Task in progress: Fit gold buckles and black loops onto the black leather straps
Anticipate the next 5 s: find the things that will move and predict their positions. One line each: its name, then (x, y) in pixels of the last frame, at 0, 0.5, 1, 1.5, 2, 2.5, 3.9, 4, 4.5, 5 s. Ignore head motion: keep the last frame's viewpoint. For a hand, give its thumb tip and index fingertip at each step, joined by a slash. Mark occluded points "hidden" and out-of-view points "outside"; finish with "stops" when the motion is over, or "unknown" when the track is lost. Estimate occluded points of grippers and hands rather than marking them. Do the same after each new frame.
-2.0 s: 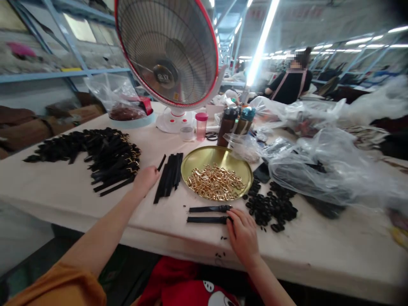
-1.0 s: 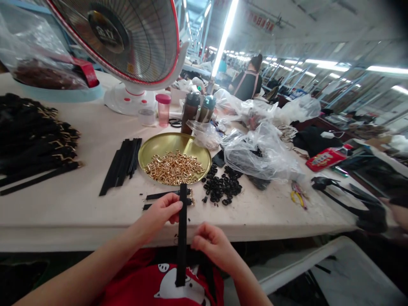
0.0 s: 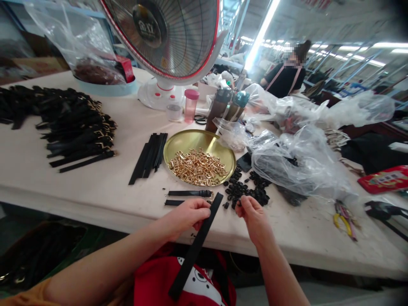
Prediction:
black leather strap: (197, 245) (208, 215) (202, 219) (201, 207) (194, 196) (192, 208) (197, 217) (196, 218) (204, 219) (204, 218)
gold buckle: hidden hidden hidden hidden (215, 180) (202, 209) (210, 204) (208, 209) (201, 220) (199, 222)
small black loop: (238, 204) (224, 209) (212, 212) (206, 206) hidden hidden hidden hidden hidden hidden
left hand: (211, 214)/(213, 214) (206, 220)/(205, 222) (196, 223)/(194, 231) (198, 211)/(205, 205) (192, 202)/(192, 206) (202, 211)/(200, 212) (196, 221)/(196, 229) (196, 222)/(197, 230) (199, 229)/(199, 236) (200, 224)/(195, 232)
right hand: (243, 197)/(240, 204) (228, 210)/(228, 210) (216, 215)/(216, 208) (203, 211)/(210, 198) (215, 181)/(219, 181) (204, 207)/(204, 204) (212, 209)/(213, 209) (207, 214)/(209, 212) (205, 220)/(207, 217) (210, 217)/(205, 221)

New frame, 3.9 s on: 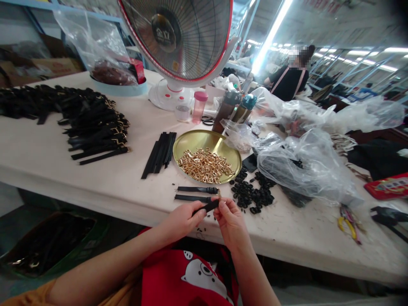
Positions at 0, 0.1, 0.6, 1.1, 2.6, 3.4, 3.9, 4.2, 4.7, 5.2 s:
black leather strap: (207, 208) (206, 209) (214, 211) (212, 210) (212, 220) (218, 223) (223, 226) (230, 228) (227, 218) (220, 208)
gold buckle: (219, 197) (217, 201) (210, 211) (208, 213) (207, 221) (212, 222) (217, 224) (226, 226) (223, 218) (218, 212)
left hand: (206, 212)/(205, 220) (206, 213)/(207, 221) (209, 219)/(208, 226) (209, 215)/(204, 222) (207, 220)/(202, 231) (213, 225)/(202, 229) unknown
right hand: (221, 202)/(222, 202) (217, 206)/(218, 204) (214, 211)/(216, 209) (218, 209)/(213, 214) (214, 221)/(210, 221) (216, 229)/(216, 225) (219, 230)/(220, 228) (226, 235)/(223, 231) (229, 228)/(226, 218) (233, 213)/(230, 206)

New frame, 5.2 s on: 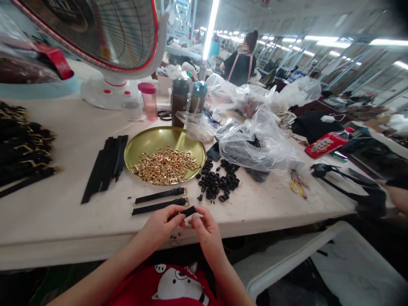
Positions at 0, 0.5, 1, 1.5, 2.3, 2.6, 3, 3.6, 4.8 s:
black leather strap: (183, 213) (177, 211) (176, 220) (170, 216) (175, 208) (178, 209) (177, 219) (173, 242) (175, 229)
gold buckle: (181, 218) hidden hidden hidden hidden hidden (175, 218) (182, 233) hidden
small black loop: hidden hidden hidden (223, 174) (183, 204) (182, 209) hidden hidden hidden
left hand: (185, 214)/(187, 210) (177, 215)/(178, 217) (176, 223)/(177, 224) (171, 221)/(172, 222) (173, 212)/(174, 218) (175, 215)/(177, 220) (177, 222)/(178, 215) (174, 242)/(176, 230) (171, 234)/(175, 232)
right hand: (196, 214)/(194, 207) (229, 178)/(228, 177) (223, 177)/(223, 178) (220, 176)/(220, 173) (186, 206)/(186, 203) (182, 213)/(183, 206) (188, 217)/(180, 220) (178, 242)/(178, 241) (179, 227)/(177, 225)

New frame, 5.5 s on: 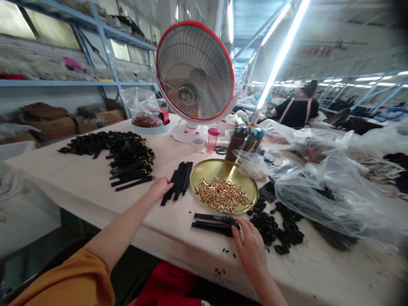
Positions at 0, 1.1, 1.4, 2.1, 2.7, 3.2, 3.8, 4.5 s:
black leather strap: (170, 187) (217, 187) (232, 188) (210, 175) (218, 183) (223, 203) (234, 249) (233, 243)
pile of gold buckles: (220, 194) (220, 199) (219, 201) (218, 196) (219, 202) (218, 190) (221, 194) (221, 194)
right hand: (235, 228)/(236, 220) (233, 186)/(233, 184) (233, 194)/(231, 190) (237, 187)/(235, 182) (221, 188)/(220, 186) (232, 203)/(227, 199) (271, 233)/(261, 234) (263, 269)/(263, 278)

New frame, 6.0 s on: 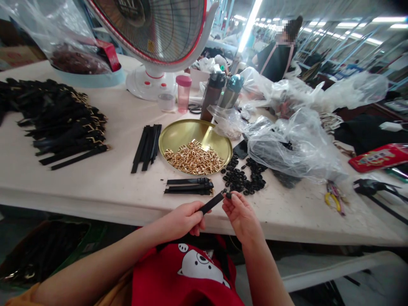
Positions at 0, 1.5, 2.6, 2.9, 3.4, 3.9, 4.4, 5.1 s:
black leather strap: (207, 207) (187, 182) (193, 194) (195, 198) (198, 202) (204, 204) (201, 198) (203, 195)
gold buckle: hidden (208, 186) (210, 208) (210, 208) (210, 208) (211, 212) (212, 206) (215, 202)
left hand: (207, 215)/(210, 218) (199, 181)/(198, 185) (196, 199)/(193, 208) (199, 201)/(196, 209) (201, 208)/(201, 212) (206, 209)/(207, 212) (209, 205)/(209, 208) (205, 203)/(203, 212)
right hand: (232, 197)/(230, 194) (211, 181)/(205, 185) (218, 187)/(213, 189) (225, 197)/(222, 197) (215, 209)/(214, 207) (207, 216)/(206, 207) (208, 211)/(208, 204) (215, 204)/(216, 199)

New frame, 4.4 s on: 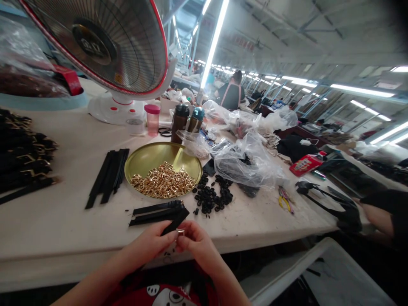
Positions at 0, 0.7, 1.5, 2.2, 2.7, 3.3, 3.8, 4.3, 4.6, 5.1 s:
black leather strap: (172, 225) (174, 222) (180, 242) (181, 241) (181, 244) (178, 232) (181, 225) (180, 229) (180, 232) (180, 235)
gold buckle: (180, 232) (184, 227) (172, 244) (172, 241) (171, 248) hidden hidden hidden hidden hidden
small black loop: hidden hidden hidden hidden hidden hidden (202, 209) (191, 223) (187, 228) (186, 232)
left hand: (179, 231)/(181, 234) (175, 230)/(174, 241) (176, 251)/(175, 257) (177, 248)/(171, 260) (180, 254)/(172, 267) (180, 236)/(183, 237) (185, 226)/(183, 236) (184, 231)/(183, 241) (181, 236)/(185, 243) (182, 237)/(184, 243)
right hand: (179, 238)/(179, 230) (186, 229)/(187, 223) (178, 243)/(178, 247) (180, 242)/(180, 246) (178, 249)/(180, 252) (202, 217)/(199, 217) (204, 208)/(204, 208) (194, 221)/(193, 225) (190, 226)/(187, 224) (190, 228)/(185, 228)

